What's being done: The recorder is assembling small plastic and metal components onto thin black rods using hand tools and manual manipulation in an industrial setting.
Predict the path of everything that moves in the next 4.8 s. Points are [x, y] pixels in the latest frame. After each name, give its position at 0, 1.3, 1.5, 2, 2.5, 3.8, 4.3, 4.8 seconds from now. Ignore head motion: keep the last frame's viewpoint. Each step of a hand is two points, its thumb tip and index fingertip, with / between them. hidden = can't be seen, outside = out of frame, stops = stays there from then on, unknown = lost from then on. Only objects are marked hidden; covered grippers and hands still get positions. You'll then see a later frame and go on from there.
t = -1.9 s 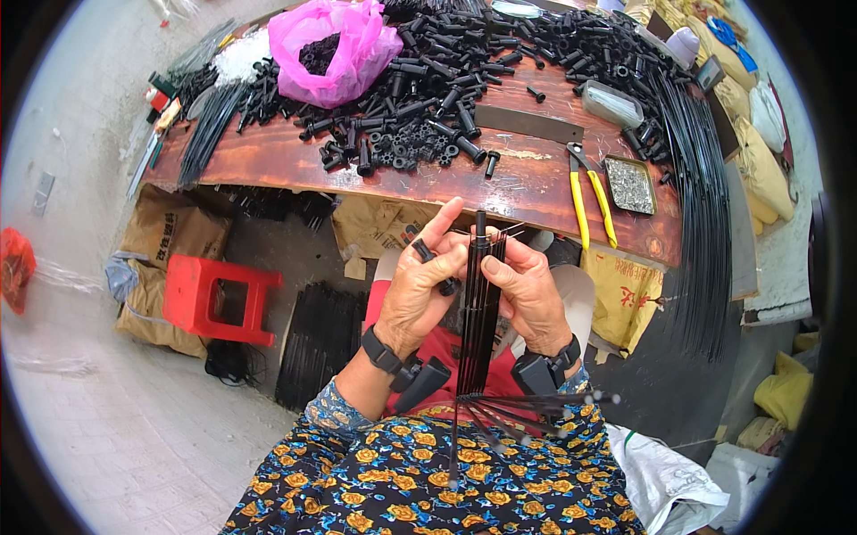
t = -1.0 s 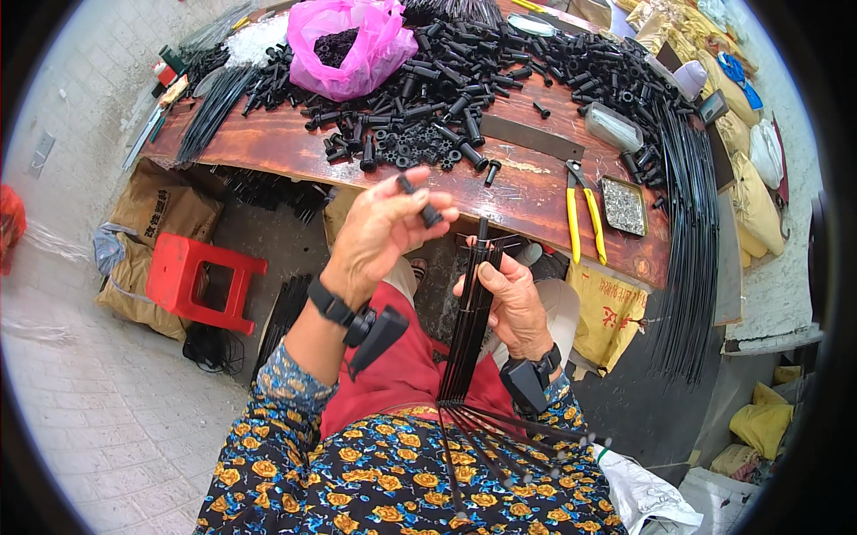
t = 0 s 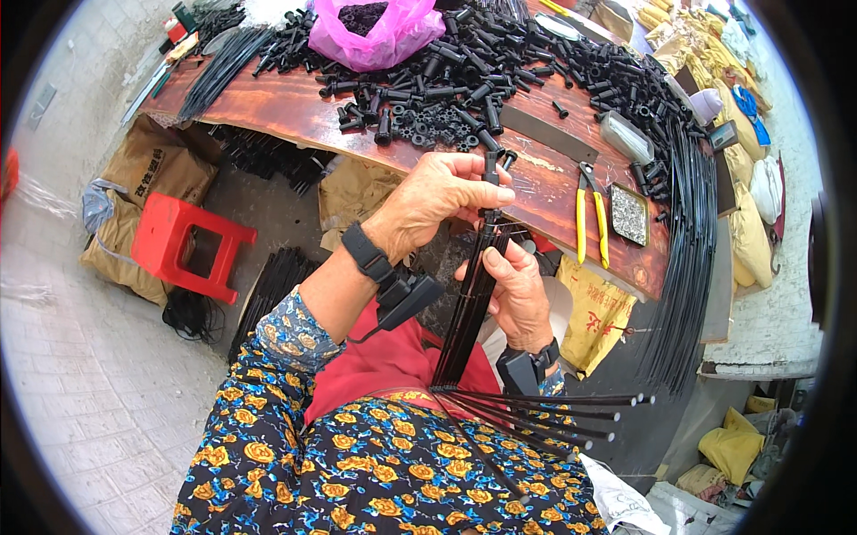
black plastic umbrella runner: [490, 186] [490, 188] [485, 190] [486, 194] [488, 196] [489, 199] stops
left hand: [505, 194]/[508, 181] [493, 194]/[501, 178] [489, 196]/[498, 177] [486, 203]/[502, 181] [497, 207]/[508, 154] [480, 228]/[503, 162] [473, 240]/[507, 191] [475, 244]/[505, 194]

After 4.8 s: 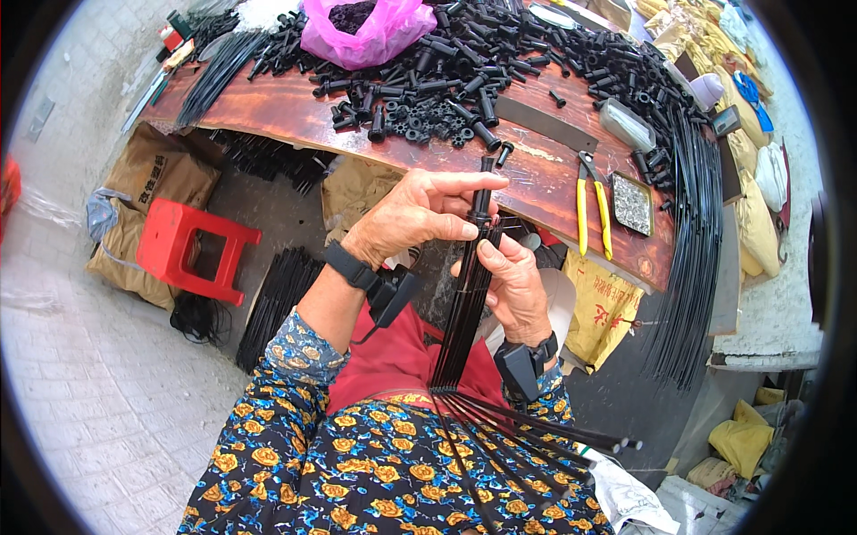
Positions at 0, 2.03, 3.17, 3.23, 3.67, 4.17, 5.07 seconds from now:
bundle of black umbrella ribs: [463, 313] [440, 270] [451, 262] [454, 264] [434, 251] [417, 262] [433, 257]
black plastic umbrella runner: [482, 197] [455, 168] [467, 180] [467, 186] [442, 162] [423, 170] [438, 147]
left hand: [470, 238]/[501, 186] [449, 205]/[444, 185] [471, 211]/[464, 198] [471, 213]/[463, 200] [442, 195]/[441, 185] [413, 197]/[418, 191] [424, 159]/[440, 158]
right hand: [486, 243]/[470, 235] [448, 219]/[445, 186] [451, 236]/[461, 198] [451, 237]/[463, 200] [440, 224]/[449, 248] [430, 232]/[425, 253] [436, 209]/[433, 229]

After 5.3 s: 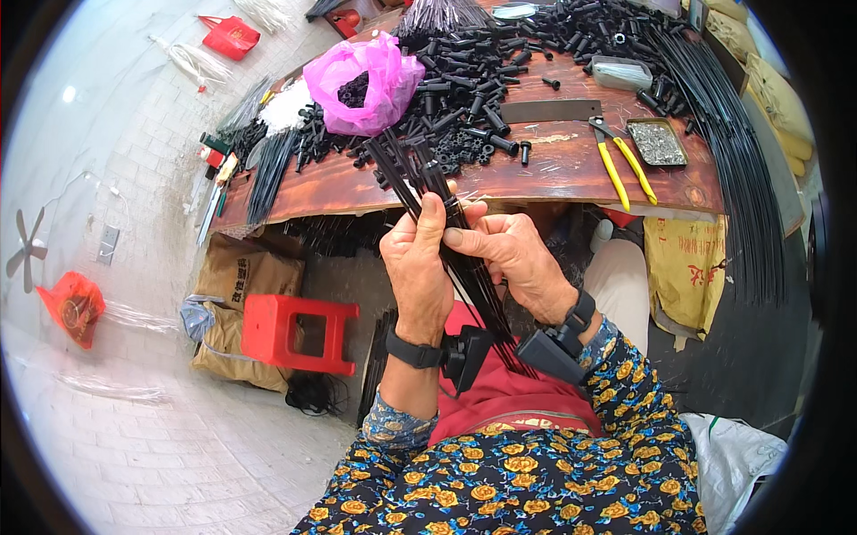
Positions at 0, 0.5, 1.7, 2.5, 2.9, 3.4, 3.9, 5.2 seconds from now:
bundle of black umbrella ribs: [463, 267] [453, 276] [458, 266] [475, 259] [460, 255] [469, 256] stops
black plastic umbrella runner: [437, 185] [421, 196] [432, 201] [450, 207] [442, 205] [447, 203] stops
yellow-handled end-cutting pliers: [616, 156] [616, 156] [616, 156] [616, 156] [616, 156] [616, 156] [616, 156] [586, 162]
left hand: [426, 196]/[449, 190] [401, 211]/[446, 204] [405, 212]/[452, 212] [423, 228]/[482, 207] [420, 224]/[457, 201] [428, 219]/[476, 193] [431, 215]/[489, 205] [432, 214]/[482, 240]
right hand: [453, 231]/[462, 251] [443, 248]/[459, 253] [455, 243]/[462, 201] [475, 256]/[465, 225] [468, 254]/[474, 226] [494, 251]/[498, 222] [491, 225]/[491, 247] [588, 195]/[598, 168]

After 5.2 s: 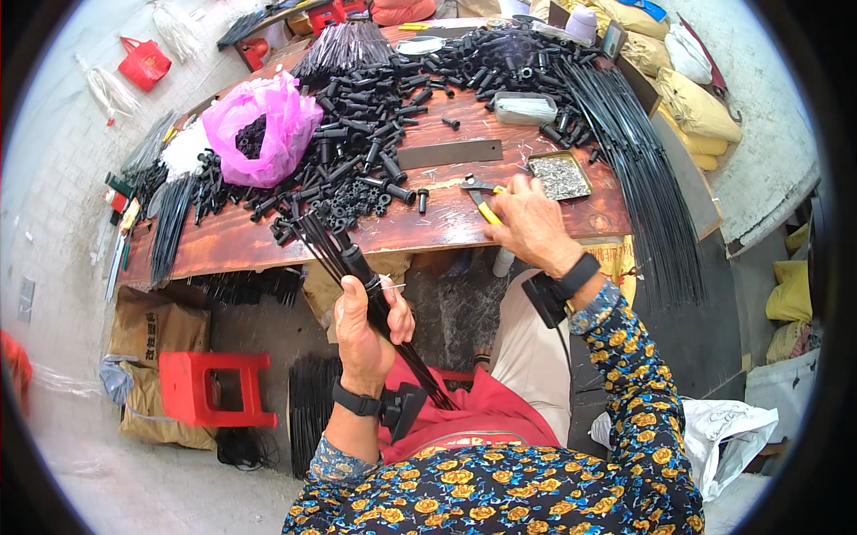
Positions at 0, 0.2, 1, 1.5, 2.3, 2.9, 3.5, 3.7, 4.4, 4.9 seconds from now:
bundle of black umbrella ribs: [380, 313] [385, 313] [396, 309] [408, 311] [407, 310] [417, 313] [424, 317] [422, 317] [418, 317] [416, 313]
black plastic umbrella runner: [355, 262] [362, 259] [377, 257] [399, 268] [399, 270] [412, 270] [412, 274] [409, 273] [406, 272] [397, 263]
yellow-handled end-cutting pliers: [490, 205] [492, 210] [449, 288] [485, 318] [476, 296] [493, 301] [497, 303] [494, 306] [492, 306] [481, 280]
left hand: [336, 278]/[388, 298] [342, 272]/[393, 295] [332, 269]/[424, 265] [450, 305]/[445, 280] [448, 314]/[439, 281] [458, 310]/[451, 275] [360, 276]/[466, 298] [356, 278]/[464, 297] [357, 276]/[461, 294] [359, 270]/[446, 272]
right hand: [493, 234]/[502, 206] [503, 239]/[502, 194] [463, 299]/[444, 251] [505, 367]/[484, 344] [498, 311]/[475, 257] [512, 318]/[515, 291] [504, 333]/[523, 329] [500, 338]/[508, 336] [506, 328]/[521, 313] [510, 282]/[510, 267]

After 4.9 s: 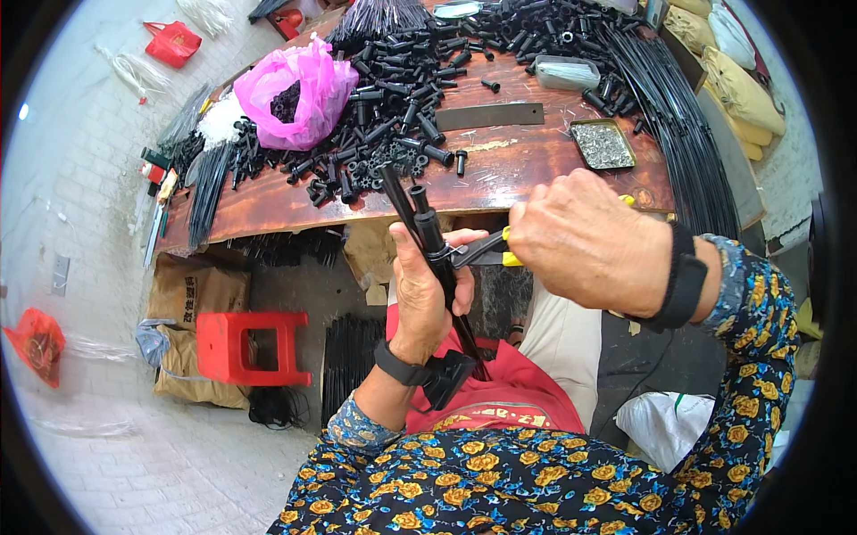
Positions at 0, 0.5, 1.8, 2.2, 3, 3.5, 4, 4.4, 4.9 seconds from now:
bundle of black umbrella ribs: [445, 278] [419, 279] [412, 276] [429, 294] [440, 297] [447, 297] [455, 294] [452, 311] [440, 314]
black plastic umbrella runner: [427, 226] [394, 225] [399, 243] [421, 260] [437, 261] [444, 260] [456, 253] [450, 271] [437, 278]
yellow-handled end-cutting pliers: [509, 246] [483, 252] [498, 246] [515, 285] [532, 270] [537, 270] [546, 299] [541, 323] [519, 350]
left hand: [386, 232]/[478, 237] [356, 248]/[425, 207] [397, 279]/[433, 212] [469, 303]/[472, 262] [489, 306]/[474, 254] [492, 303]/[483, 258] [501, 305]/[493, 257] [378, 286]/[509, 279] [359, 278]/[505, 289]
right hand: [543, 250]/[542, 235] [519, 265]/[503, 234] [523, 238]/[508, 212] [553, 325]/[524, 270] [584, 278]/[552, 231] [583, 280]/[554, 235] [594, 319]/[590, 295] [578, 368]/[569, 380] [548, 389]/[525, 414]

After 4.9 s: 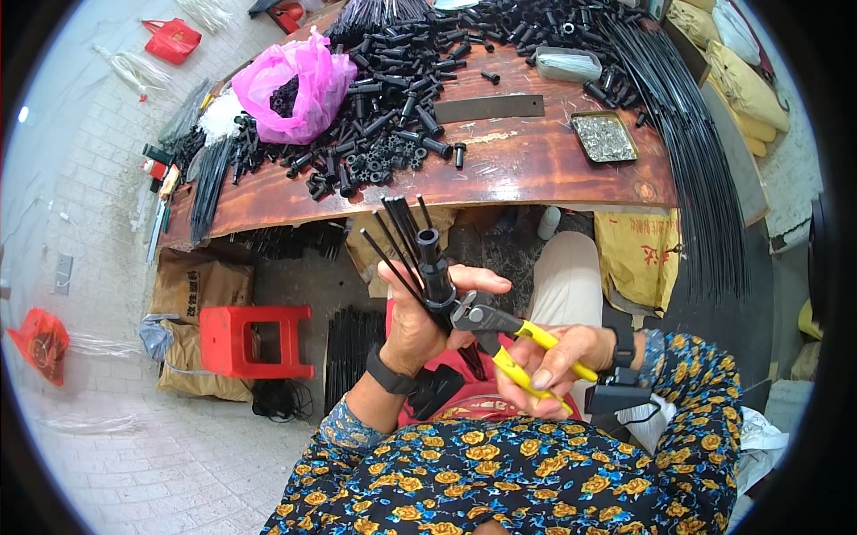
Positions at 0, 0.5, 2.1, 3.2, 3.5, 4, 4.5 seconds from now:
bundle of black umbrella ribs: [437, 308] [403, 295] [432, 254] [431, 275] stops
black plastic umbrella runner: [434, 272] [381, 264] [418, 207] [417, 221] [410, 227] [412, 228] [415, 221]
yellow-handled end-cutting pliers: [516, 345] [521, 371] [587, 118] [542, 206] [523, 213] [483, 235] [494, 234]
left hand: [355, 271]/[503, 284] [328, 266]/[449, 266] [377, 219]/[463, 221] [370, 237]/[458, 210] [398, 256]/[447, 214] [452, 272]/[457, 225] [378, 243]/[446, 222]
right hand: [544, 386]/[521, 410] [557, 412]/[526, 442] [600, 129]/[598, 121] [481, 242]/[483, 212] [463, 254]/[463, 230] [471, 272]/[454, 250] [449, 253]/[450, 224]

